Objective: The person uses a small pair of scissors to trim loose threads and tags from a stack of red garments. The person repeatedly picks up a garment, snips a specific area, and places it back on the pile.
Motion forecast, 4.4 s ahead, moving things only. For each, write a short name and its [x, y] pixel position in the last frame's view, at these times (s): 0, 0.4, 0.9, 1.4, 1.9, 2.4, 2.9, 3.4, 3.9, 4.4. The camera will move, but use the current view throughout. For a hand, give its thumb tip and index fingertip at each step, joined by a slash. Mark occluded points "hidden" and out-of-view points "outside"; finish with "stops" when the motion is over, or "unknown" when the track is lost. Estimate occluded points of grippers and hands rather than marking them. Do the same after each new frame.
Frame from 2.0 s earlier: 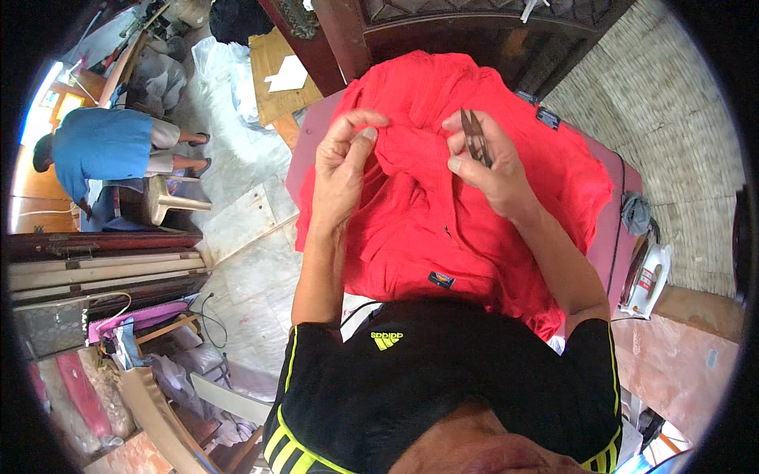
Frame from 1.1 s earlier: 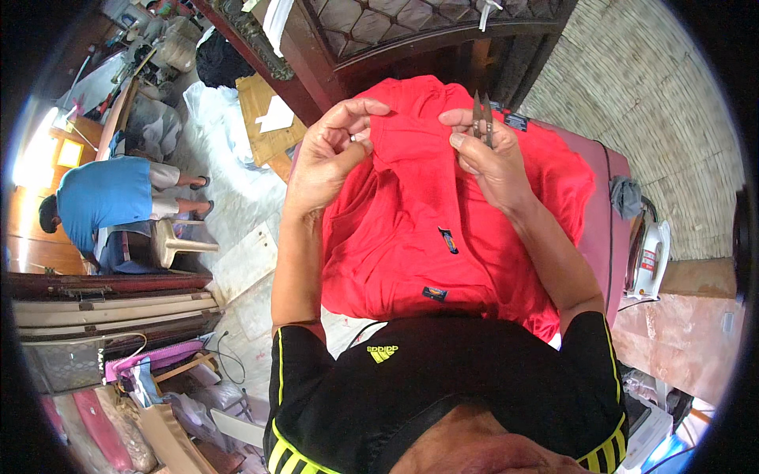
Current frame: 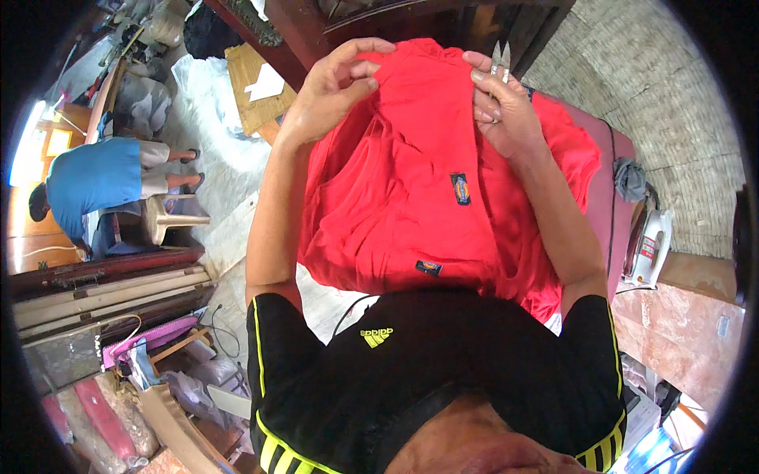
small metal thread snips: [499, 66] [481, 81] [461, 125] [456, 120] [445, 114] [525, 147] [533, 307] [577, 192] [552, 131] [558, 131]
red shirt with black label: [425, 160] [417, 168] [409, 190] [414, 191] [413, 189] [440, 193] [447, 222] [469, 183] [471, 169] [478, 169]
left hand: [375, 87]/[389, 50] [401, 104]/[396, 55] [406, 118]/[400, 85] [421, 123]/[421, 101] [417, 126]/[416, 117] [340, 154]/[344, 144] [311, 197]/[301, 170] [404, 120]/[391, 108] [418, 69]/[409, 57] [407, 30]/[411, 37]
right hand: [473, 70]/[464, 56] [449, 95]/[439, 74] [418, 133]/[427, 104] [433, 116]/[433, 113] [445, 116]/[440, 112] [501, 162]/[508, 135] [516, 315]/[534, 304] [556, 194]/[556, 188] [540, 124]/[545, 123] [549, 121]/[551, 117]

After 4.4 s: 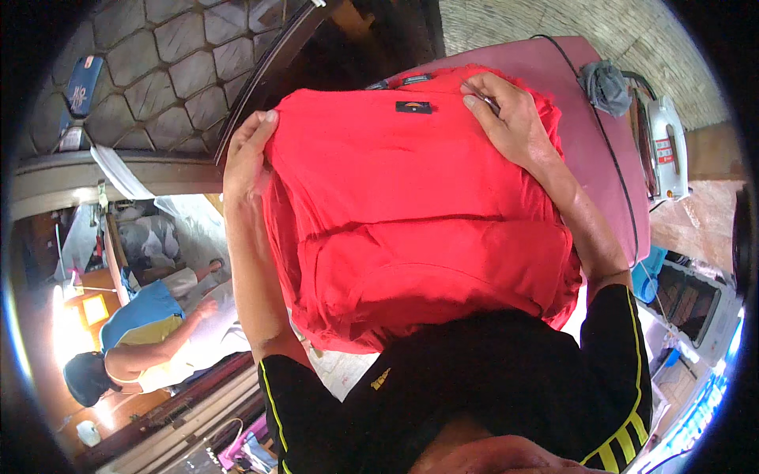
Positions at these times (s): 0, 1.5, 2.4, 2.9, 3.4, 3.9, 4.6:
small metal thread snips: [486, 101] [555, 94] [570, 140] [563, 219] [539, 221] [528, 218] [539, 214]
red shirt with black label: [421, 207] [474, 195] [490, 258] [480, 261] [473, 260] [468, 259] [450, 246]
left hand: [270, 116]/[278, 118] [474, 102]/[468, 85] [526, 167]/[534, 114] [500, 215]/[508, 206] [493, 199]/[489, 205] [502, 203]/[499, 208] [380, 355]/[379, 343]
right hand: [470, 98]/[471, 89] [539, 108]/[537, 92] [545, 154]/[537, 142] [545, 224]/[544, 194] [538, 232]/[535, 216] [525, 229]/[527, 217] [523, 224]/[526, 206]

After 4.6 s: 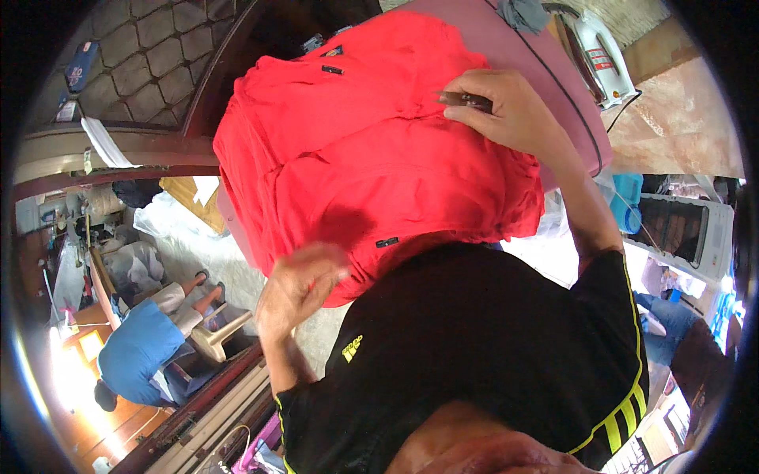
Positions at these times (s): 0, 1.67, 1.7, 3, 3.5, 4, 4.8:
small metal thread snips: [465, 101] [428, 119] [440, 116] [409, 116] [432, 103] [431, 84] [464, 106]
red shirt with black label: [389, 148] [367, 153] [367, 152] [386, 162] [380, 152] [388, 160] [409, 152]
left hand: [345, 278]/[343, 266] [364, 190]/[361, 196] [363, 214]/[357, 217] [379, 128]/[376, 126] [373, 165]/[370, 164] [402, 126]/[398, 90] [387, 112]/[392, 102]
right hand: [451, 112]/[452, 98] [428, 127]/[422, 110] [436, 124]/[426, 106] [417, 125]/[415, 110] [430, 114]/[411, 100] [427, 100]/[411, 78] [463, 107]/[454, 96]

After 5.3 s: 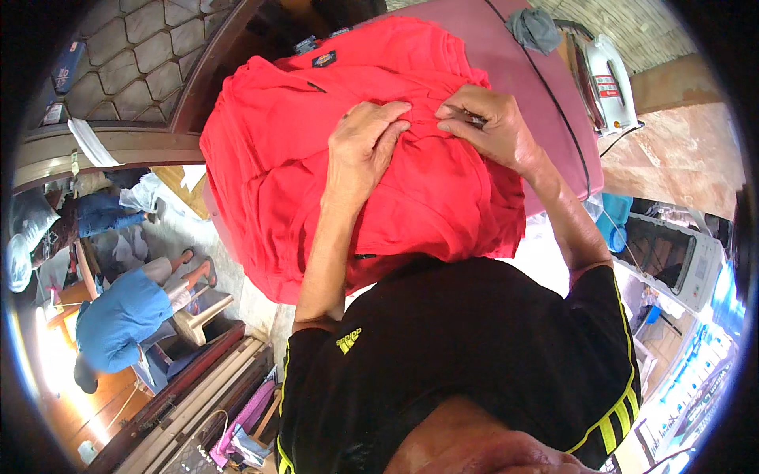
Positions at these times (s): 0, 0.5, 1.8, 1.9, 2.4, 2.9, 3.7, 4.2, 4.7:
small metal thread snips: [467, 117] [462, 109] [435, 114] [435, 114] [442, 98] [451, 65] [449, 141] [453, 138] [420, 117]
left hand: [401, 123]/[404, 108] [390, 116]/[386, 109] [401, 128]/[394, 131] [401, 128]/[394, 131] [393, 114]/[391, 105] [399, 111]/[397, 96] [408, 125]/[409, 113] [395, 113]/[396, 111] [392, 109]/[391, 111]
right hand: [447, 125]/[445, 112] [446, 122]/[448, 100] [449, 120]/[440, 106] [449, 119]/[439, 106] [442, 106]/[433, 89] [423, 74]/[429, 79] [448, 134]/[450, 127] [453, 137]/[443, 119] [426, 127]/[433, 111]

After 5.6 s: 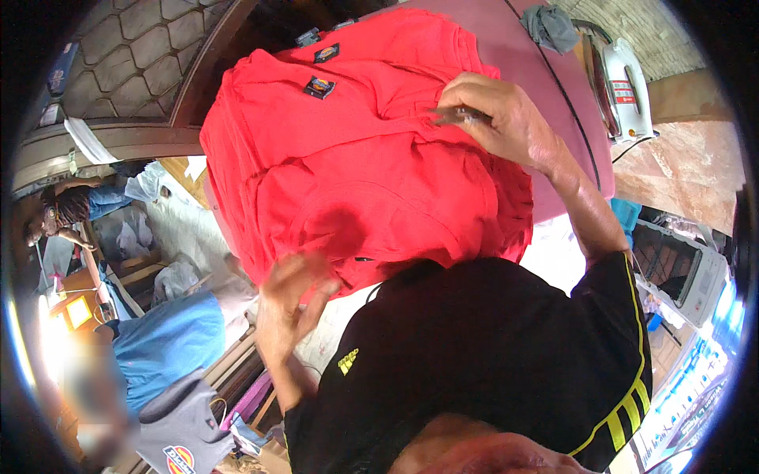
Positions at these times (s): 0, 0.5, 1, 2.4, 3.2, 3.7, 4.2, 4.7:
small metal thread snips: [460, 115] [466, 81] [436, 82] [435, 75] [416, 78] [415, 86] [414, 80] [413, 80]
left hand: [331, 285]/[324, 275] [395, 92]/[397, 76] [396, 92]/[396, 71] [397, 96]/[402, 79] [392, 96]/[385, 65] [386, 91]/[390, 67] [379, 90]/[381, 57] [404, 103]/[381, 59]
right hand: [458, 121]/[443, 103] [435, 89]/[441, 59] [412, 81]/[419, 77] [439, 82]/[436, 71] [422, 87]/[425, 71] [423, 95]/[432, 80] [421, 89]/[429, 76] [410, 91]/[407, 70]

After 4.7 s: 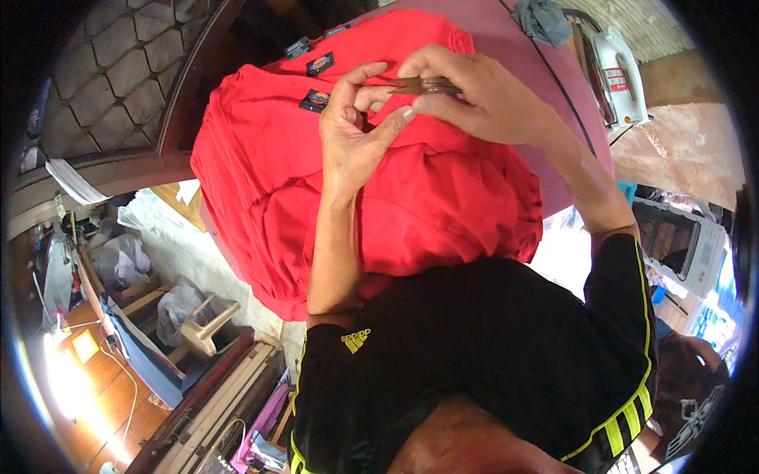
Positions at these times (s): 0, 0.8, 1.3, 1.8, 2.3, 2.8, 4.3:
small metal thread snips: [421, 87] [415, 90] [436, 97] [439, 75] [442, 88] [414, 106] [413, 99]
left hand: [410, 111]/[383, 65] [406, 111]/[372, 66] [404, 108]/[369, 69] [402, 109]/[373, 71] [395, 106]/[380, 79] [394, 101]/[386, 86] [376, 98]/[372, 92]
right hand: [419, 99]/[413, 76] [428, 92]/[426, 82] [438, 109]/[438, 91] [431, 86]/[429, 69] [434, 101]/[422, 79] [418, 97]/[410, 84] [421, 105]/[424, 92]

